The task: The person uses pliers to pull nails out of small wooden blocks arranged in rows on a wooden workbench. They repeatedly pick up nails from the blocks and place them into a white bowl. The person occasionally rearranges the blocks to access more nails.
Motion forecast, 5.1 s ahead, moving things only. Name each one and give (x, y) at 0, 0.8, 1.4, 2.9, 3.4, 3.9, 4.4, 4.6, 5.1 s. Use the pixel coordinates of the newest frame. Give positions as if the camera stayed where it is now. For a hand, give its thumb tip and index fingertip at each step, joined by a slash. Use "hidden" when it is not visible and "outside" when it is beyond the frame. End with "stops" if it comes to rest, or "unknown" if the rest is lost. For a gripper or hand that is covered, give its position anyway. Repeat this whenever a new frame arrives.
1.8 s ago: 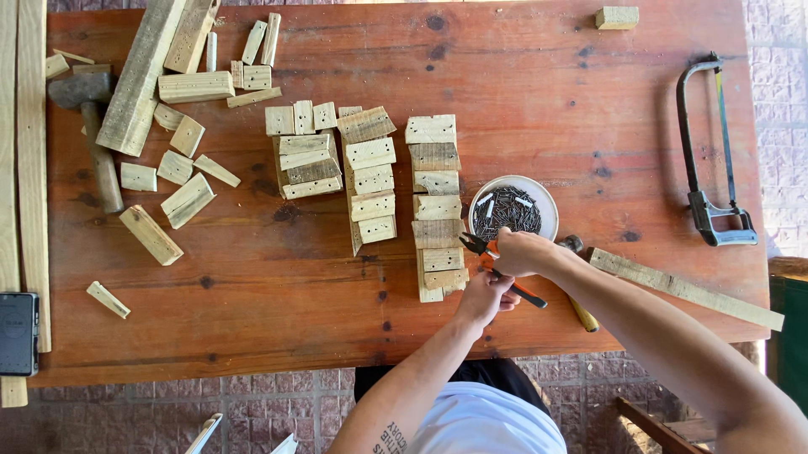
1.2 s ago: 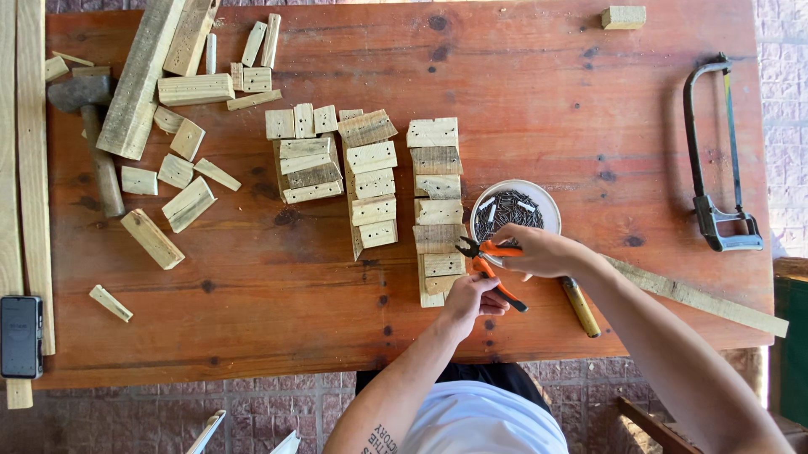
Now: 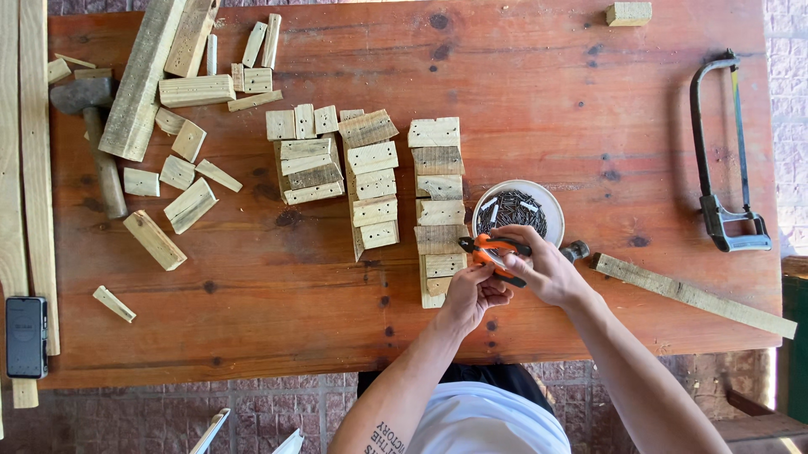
orange and black pliers: (490, 252) (481, 239) (571, 205) (462, 232) (451, 230) (455, 230) (451, 237) (452, 233) (452, 241)
left hand: (492, 261)/(497, 272) (460, 280)/(450, 247) (456, 269)/(449, 236) (441, 283)/(435, 254) (453, 287)/(442, 250) (465, 277)/(450, 246) stops
right hand: (506, 258)/(500, 231) (482, 247)/(481, 228) (583, 212)/(593, 180) (470, 231)/(488, 208) (455, 224)/(471, 201) (455, 226)/(465, 204) (456, 243)/(457, 219) (456, 235)/(461, 214) (454, 249)/(453, 229)

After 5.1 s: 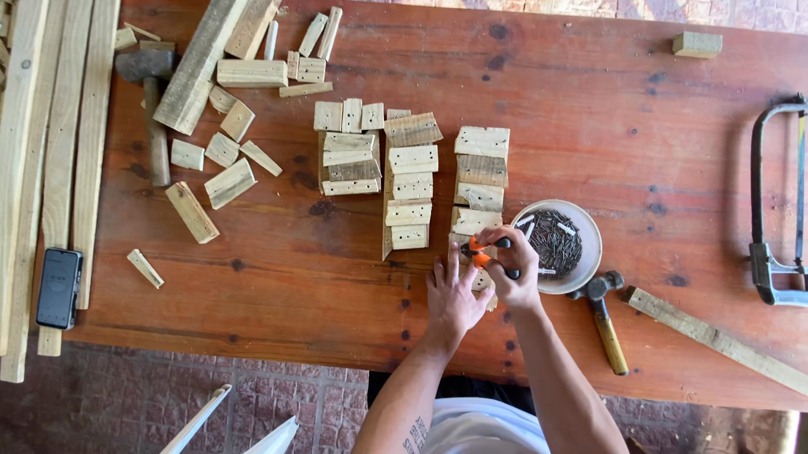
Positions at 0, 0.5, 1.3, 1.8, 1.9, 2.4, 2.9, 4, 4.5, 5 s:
orange and black pliers: (486, 255) (490, 260) (499, 251) (498, 262) (526, 249) (594, 250) (602, 267) (584, 284) (535, 261) (523, 256)
plank with row of nailed wooden blocks: (477, 218) (477, 218) (477, 218) (477, 218) (477, 218) (477, 218) (477, 218) (466, 247) stops
left hand: (489, 290)/(477, 261) (490, 289)/(480, 263) (489, 293)/(481, 264) (492, 290)/(481, 262) (489, 289)/(482, 258) (489, 290)/(481, 255) (470, 300)/(475, 279) (481, 310)/(453, 264) (496, 305)/(456, 259) (492, 300)/(481, 264)
right hand: (487, 263)/(490, 242) (491, 270)/(494, 250) (505, 253)/(519, 232) (496, 268)/(495, 248) (538, 262)/(550, 254) (597, 243)/(616, 209) (607, 256)/(626, 233) (597, 289)/(600, 290) (542, 265)/(541, 274) (520, 254)/(562, 215)

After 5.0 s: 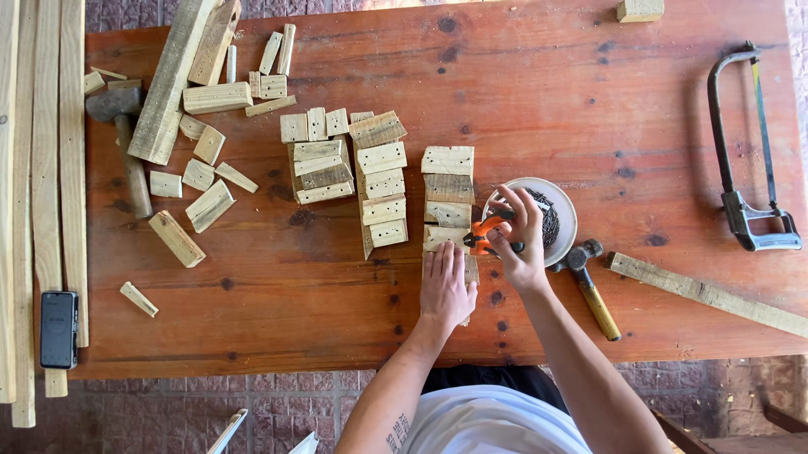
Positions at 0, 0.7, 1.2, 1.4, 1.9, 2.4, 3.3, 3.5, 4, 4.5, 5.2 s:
orange and black pliers: (491, 235) (494, 243) (494, 243) (496, 244) (498, 244) (498, 246) (548, 222) (561, 244) (520, 242) (469, 244) (464, 246)
left hand: (475, 284)/(460, 251) (469, 284)/(462, 252) (471, 285)/(463, 253) (471, 285)/(464, 253) (476, 286)/(464, 253) (475, 286)/(467, 251) (466, 292)/(462, 251) (456, 292)/(455, 254) (458, 293)/(445, 254) (465, 287)/(450, 252) (467, 283)/(452, 255)
right hand: (488, 233)/(522, 190) (504, 276)/(503, 217) (493, 268)/(509, 210) (506, 276)/(525, 229) (526, 249)/(524, 229) (528, 256)/(524, 241) (553, 236)/(567, 214) (577, 245)/(586, 249) (549, 249)/(551, 241) (494, 245)/(494, 233) (473, 276)/(489, 237)

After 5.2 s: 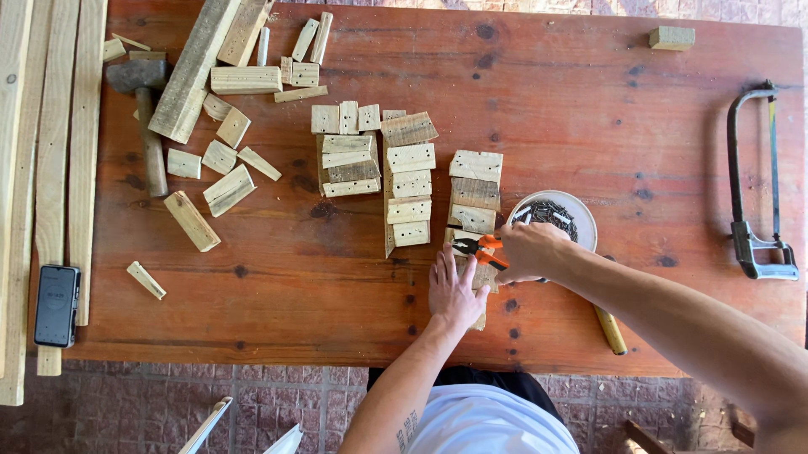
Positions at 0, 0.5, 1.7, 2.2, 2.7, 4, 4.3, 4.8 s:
orange and black pliers: (489, 251) (495, 255) (585, 285) (579, 276) (525, 244) (512, 234) (509, 229) (515, 230)
left hand: (488, 288)/(472, 259) (489, 289)/(473, 259) (488, 273)/(483, 241) (492, 271)/(492, 233) (496, 269)/(491, 235) (494, 272)/(494, 235) stops
right hand: (496, 281)/(513, 243) (509, 283)/(518, 252) (597, 303)/(597, 285) (592, 296)/(592, 278) (542, 266)/(544, 250) (536, 253)/(539, 240) (530, 241)/(529, 228) (535, 247)/(534, 227)

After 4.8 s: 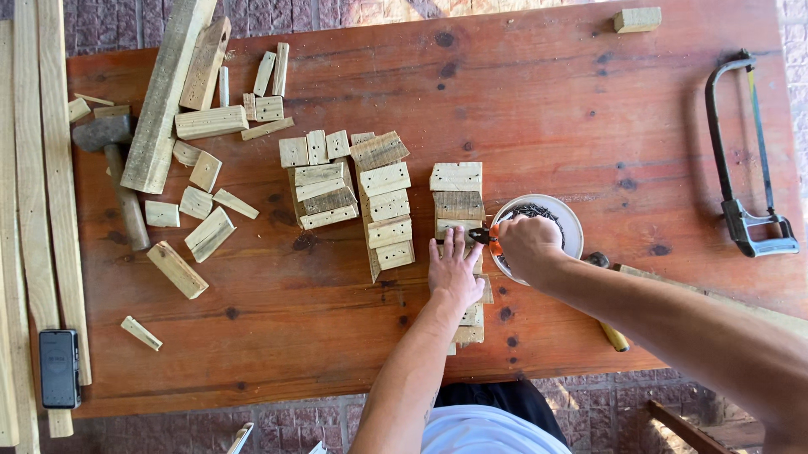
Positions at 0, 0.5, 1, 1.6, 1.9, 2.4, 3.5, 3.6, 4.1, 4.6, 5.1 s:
orange and black pliers: (497, 238) (500, 242) (501, 243) (507, 250) (503, 247) (507, 249) (574, 275) (573, 283) (534, 267) (483, 247) (479, 254)
left hand: (479, 281)/(480, 244) (479, 281)/(480, 243) (481, 281)/(480, 245) (482, 280)/(479, 245) (483, 281)/(478, 247) (482, 280)/(477, 248) (475, 273)/(478, 241) (474, 272)/(477, 241) (477, 278)/(461, 243) (480, 275)/(462, 247) (477, 275)/(460, 251)
right hand: (519, 254)/(516, 234) (523, 255)/(523, 240) (523, 260)/(522, 238) (506, 270)/(528, 253) (516, 277)/(528, 251) (520, 273)/(526, 251) (589, 286)/(590, 280) (582, 294)/(586, 286) (546, 281)/(551, 269) (495, 255)/(505, 247) (466, 280)/(498, 262)

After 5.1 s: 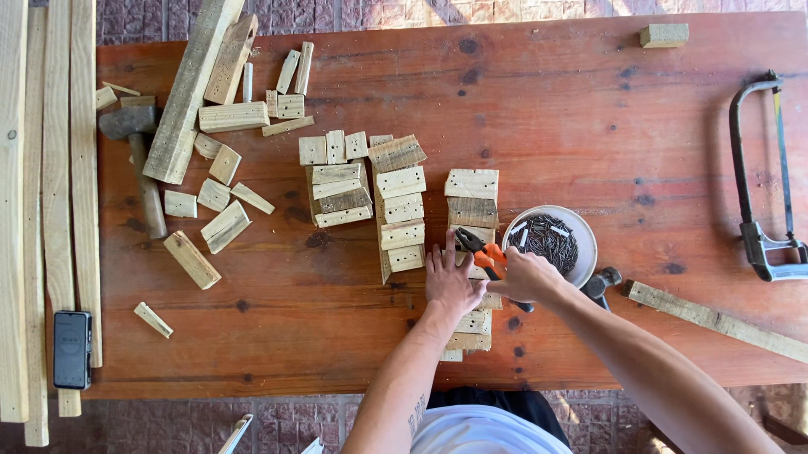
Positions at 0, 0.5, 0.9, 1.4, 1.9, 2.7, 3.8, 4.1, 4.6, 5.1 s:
orange and black pliers: (490, 262) (503, 244) (552, 295) (533, 314) (535, 325) (525, 318) (507, 269) (509, 268) (519, 254) (559, 290)
plank with row of nailed wooden blocks: (470, 262) (470, 262) (470, 262) (470, 262) (470, 262) (463, 262) (465, 283) stops
left hand: (487, 283)/(470, 259) (485, 279)/(473, 246) (449, 290)/(443, 255) (443, 368)/(436, 312) (442, 357)/(433, 305) (486, 238)/(473, 201) (486, 276)/(473, 240) stops
right hand: (476, 288)/(509, 272) (498, 273)/(522, 244) (557, 315)/(563, 305) (537, 333)/(533, 329) (542, 344)/(538, 338) (528, 337)/(524, 330) (493, 300)/(526, 275) (493, 296)/(526, 284) (499, 287)/(531, 276) (565, 310)/(571, 297)

